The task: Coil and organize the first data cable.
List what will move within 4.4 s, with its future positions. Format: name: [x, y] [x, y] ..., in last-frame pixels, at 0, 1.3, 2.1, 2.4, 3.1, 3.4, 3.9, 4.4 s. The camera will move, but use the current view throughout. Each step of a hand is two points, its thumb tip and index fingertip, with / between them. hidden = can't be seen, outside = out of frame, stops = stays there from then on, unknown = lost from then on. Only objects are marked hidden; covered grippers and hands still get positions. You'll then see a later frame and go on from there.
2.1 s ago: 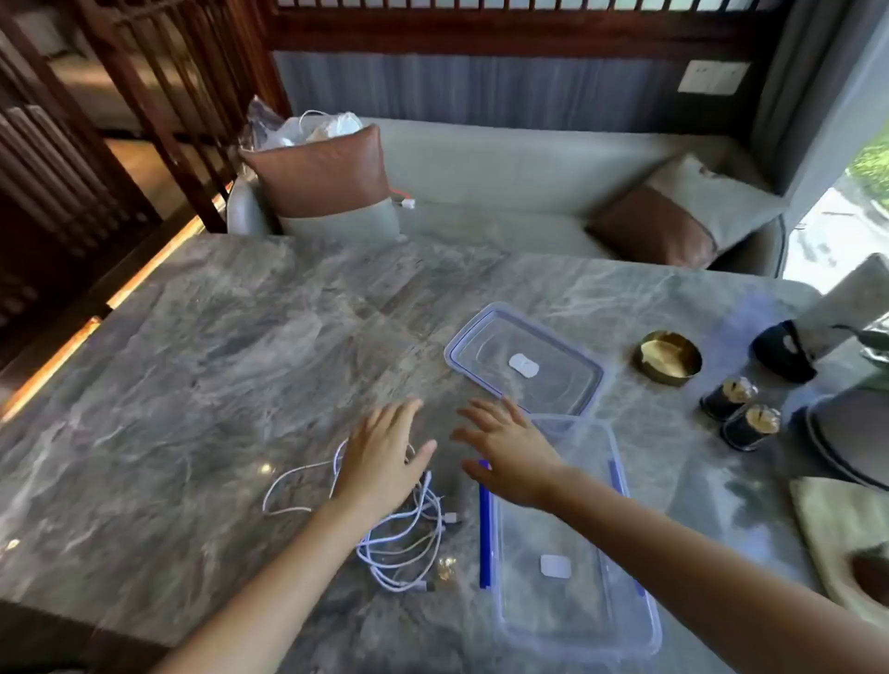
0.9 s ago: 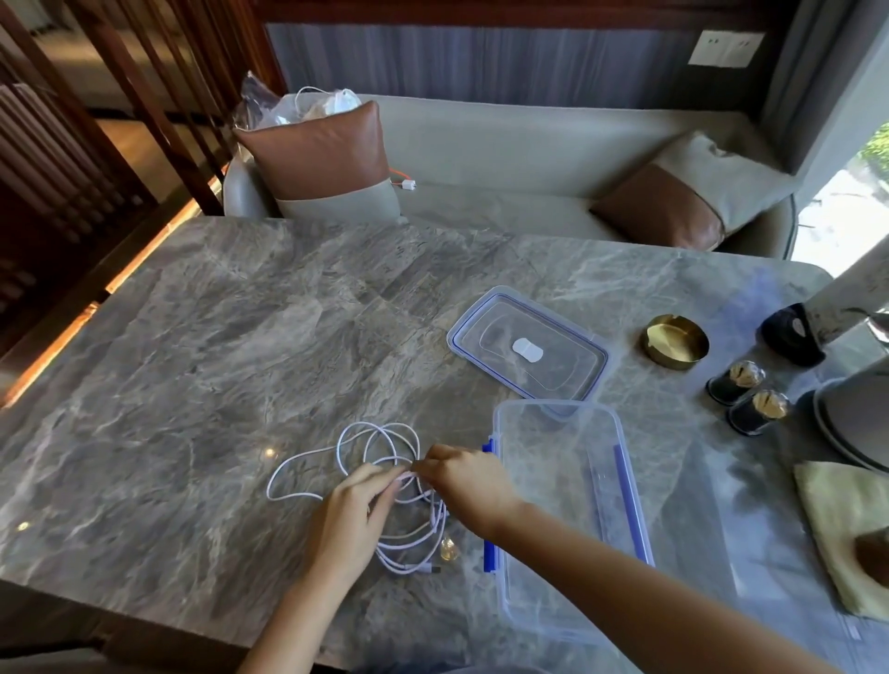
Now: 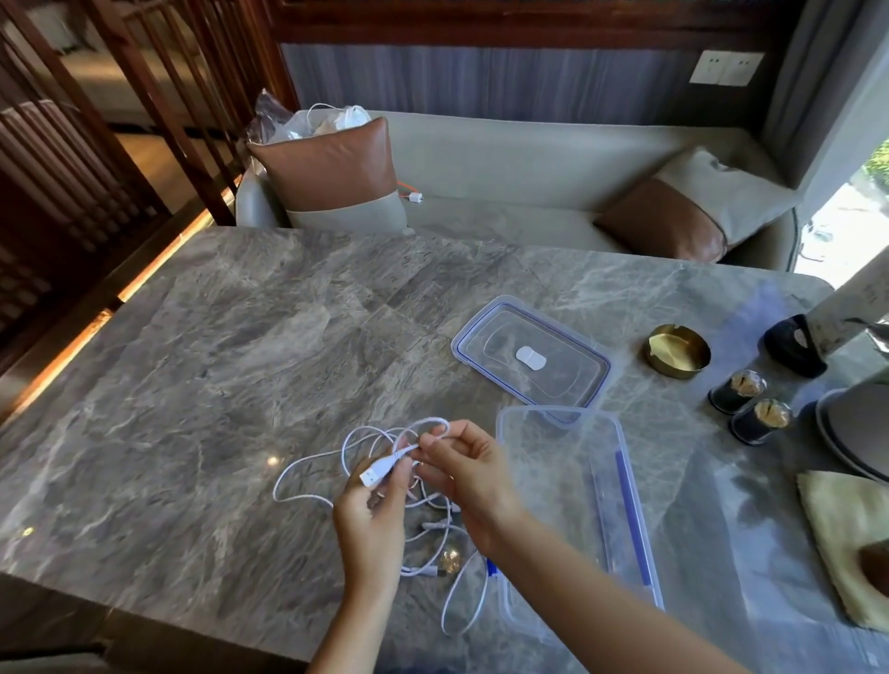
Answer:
white USB data cable: [428, 466] [424, 461] [438, 479] [435, 500] [446, 492] [451, 447] [446, 424] [415, 403]
left hand: [404, 460]/[415, 451] [373, 442]/[392, 450] [424, 468]/[432, 473] [409, 453]/[452, 416] [411, 458]/[399, 454] [431, 454]/[435, 443] [426, 431]/[447, 429] [392, 408]/[407, 401]
right hand: [418, 442]/[427, 442] [423, 454]/[403, 448] [435, 464]/[435, 481] [431, 493]/[428, 508] [450, 478]/[448, 483] [459, 428]/[465, 445] [455, 416]/[448, 418] [442, 435]/[416, 484]

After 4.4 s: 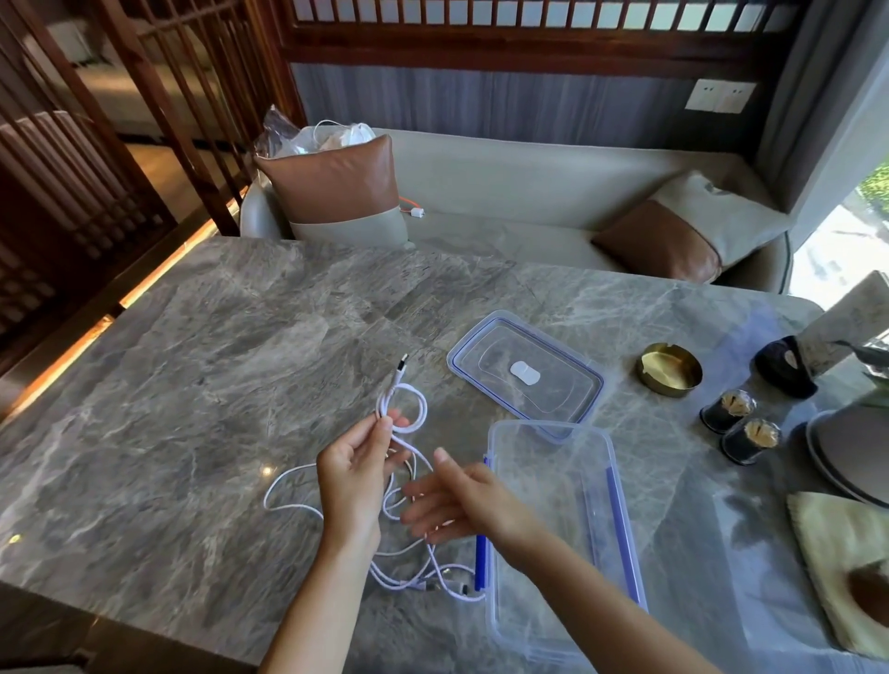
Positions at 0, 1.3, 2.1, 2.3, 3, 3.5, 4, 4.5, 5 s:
white USB data cable: [406, 414] [408, 508] [440, 439] [436, 436] [401, 418] [413, 450] [413, 468] [425, 506] [447, 478]
left hand: [383, 418]/[398, 412] [382, 466]/[417, 423] [427, 451]/[442, 445] [420, 442]/[431, 442] [391, 423]/[402, 416] [403, 452]/[417, 438] [401, 463]/[397, 439] [393, 435]/[398, 400] [437, 461]/[434, 434]
right hand: [433, 447]/[405, 495] [423, 488]/[422, 498] [448, 429]/[445, 419] [447, 427]/[441, 414] [433, 441]/[400, 475] [431, 435]/[418, 435] [426, 466]/[424, 475] [432, 491]/[441, 514] [455, 459]/[456, 475]

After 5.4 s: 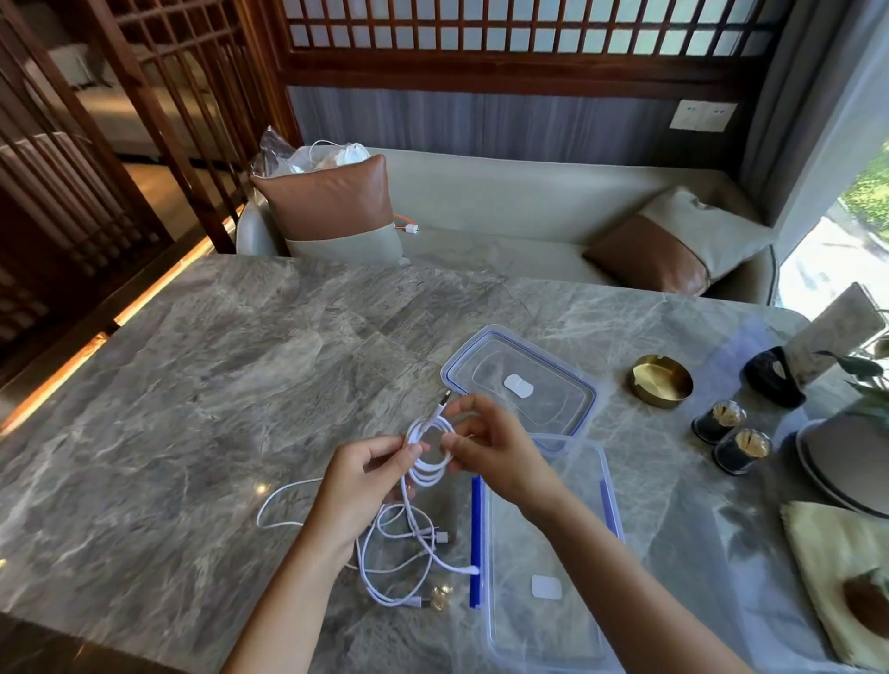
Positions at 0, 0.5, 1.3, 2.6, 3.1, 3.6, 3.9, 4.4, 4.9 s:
white USB data cable: [428, 450] [421, 439] [383, 408] [442, 503] [454, 525] [474, 343] [519, 198] [533, 185] [534, 201]
left hand: [424, 447]/[435, 450] [409, 435]/[423, 439] [364, 414]/[380, 418] [436, 493]/[444, 507] [486, 440]/[507, 415] [446, 305]/[461, 307] [489, 180]/[515, 179] [514, 171]/[549, 197] [498, 192]/[522, 200]
right hand: [444, 438]/[442, 425] [413, 478]/[419, 445] [408, 451]/[403, 519] [451, 482]/[456, 503] [454, 482]/[457, 506] [487, 327]/[477, 347] [532, 176]/[537, 197] [552, 157]/[550, 190] [543, 183]/[549, 215]

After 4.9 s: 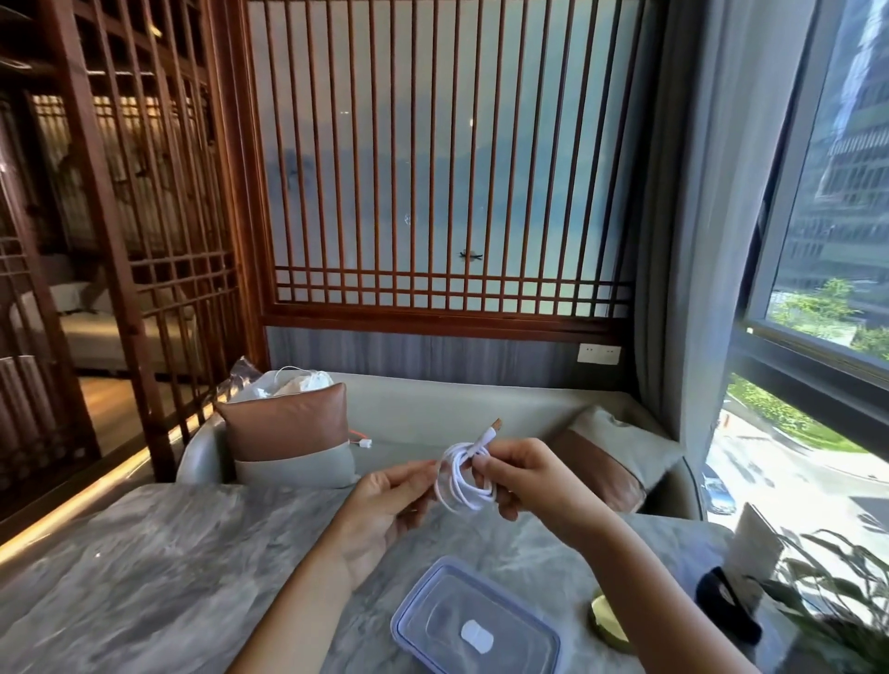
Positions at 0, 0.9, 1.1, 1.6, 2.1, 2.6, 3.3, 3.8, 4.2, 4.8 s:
white USB data cable: [465, 475] [456, 482] [446, 485] [442, 504] [455, 501] [445, 520] [443, 525] [442, 532] [442, 532] [433, 531]
left hand: [437, 470]/[457, 473] [453, 492]/[459, 473] [445, 491]/[449, 471] [441, 500]/[447, 493] [456, 506]/[464, 514] [423, 517]/[419, 527] [429, 517]/[432, 517] [433, 524]/[446, 508] [432, 525]/[445, 503] [421, 516]/[412, 509]
right hand: [471, 458]/[477, 489] [472, 465]/[468, 482] [455, 470]/[458, 480] [453, 492]/[449, 501] [458, 495]/[459, 512] [457, 500]/[458, 478] [453, 497]/[430, 497] [446, 486]/[453, 509] [463, 478]/[452, 492] [447, 519]/[454, 511]

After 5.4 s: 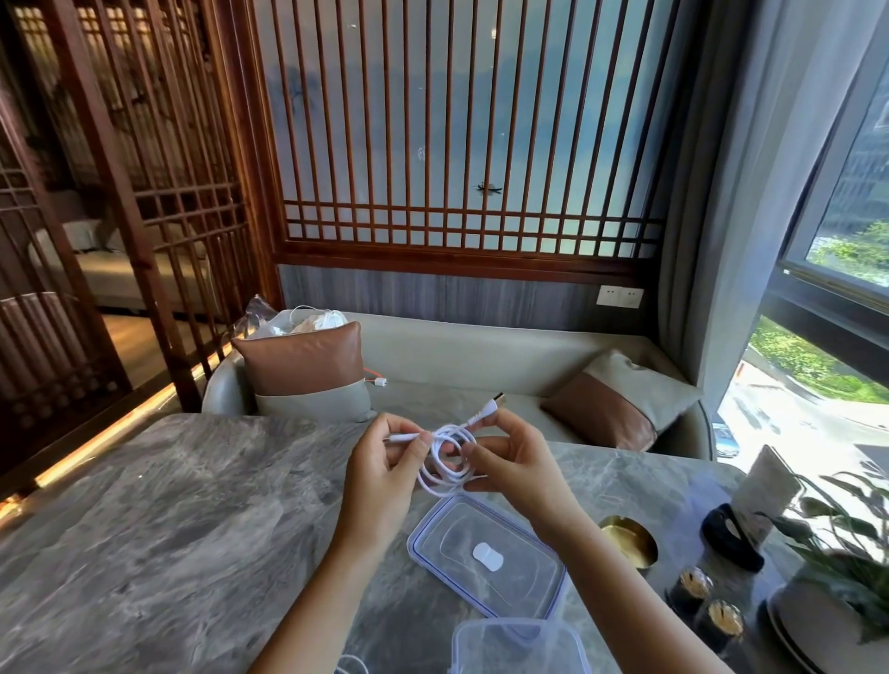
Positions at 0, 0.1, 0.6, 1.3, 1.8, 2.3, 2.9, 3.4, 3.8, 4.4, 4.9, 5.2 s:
white USB data cable: [449, 459] [445, 452] [441, 452] [450, 466] [449, 457] [448, 460] [453, 473] [458, 453] [462, 474] [471, 464] [458, 471] [455, 485]
left hand: [427, 432]/[422, 440] [414, 429]/[408, 439] [412, 424]/[404, 430] [421, 434]/[426, 445] [422, 437]/[427, 427] [429, 433]/[438, 421] [446, 461]/[463, 471] [446, 448]/[460, 470] [453, 455]/[460, 482] [458, 463]/[457, 471] [439, 469]/[441, 447] [437, 481]/[448, 466]
right hand: [463, 446]/[462, 435] [466, 441]/[467, 432] [457, 447]/[472, 448] [470, 451]/[481, 443] [467, 452]/[467, 440] [455, 453]/[460, 443] [461, 455]/[446, 446] [498, 417]/[517, 414] [494, 487]/[454, 499] [464, 485]/[460, 485] [457, 477]/[446, 481] [454, 491]/[447, 484]

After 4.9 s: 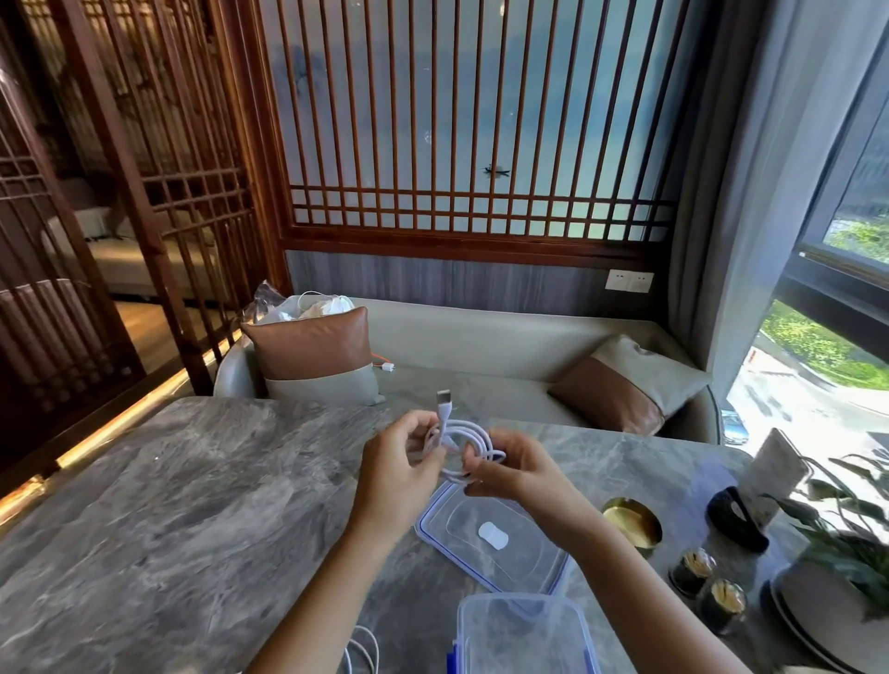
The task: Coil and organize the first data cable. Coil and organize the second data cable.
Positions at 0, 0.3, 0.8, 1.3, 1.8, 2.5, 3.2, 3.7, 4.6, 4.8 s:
white USB data cable: [463, 449] [459, 462] [432, 550] [422, 602] [425, 606] [413, 596] [402, 579] [400, 568] [406, 589] [406, 589]
white USB data cable: [361, 649] [361, 649] [361, 649] [361, 649] [361, 649] [361, 649] [361, 649] [361, 649] outside outside
left hand: [444, 447]/[445, 425] [442, 459]/[452, 444] [415, 541]/[422, 523] [405, 596]/[399, 586] [404, 593]/[401, 588] [396, 594]/[403, 588] [389, 580]/[390, 582] [395, 597]/[394, 582] outside outside
right hand: [461, 455]/[451, 458] [458, 468]/[451, 461] [437, 549]/[445, 537] [428, 601]/[426, 598] [425, 614]/[423, 587] [433, 544]/[439, 549] [404, 545]/[411, 546] [406, 590]/[398, 595] outside outside

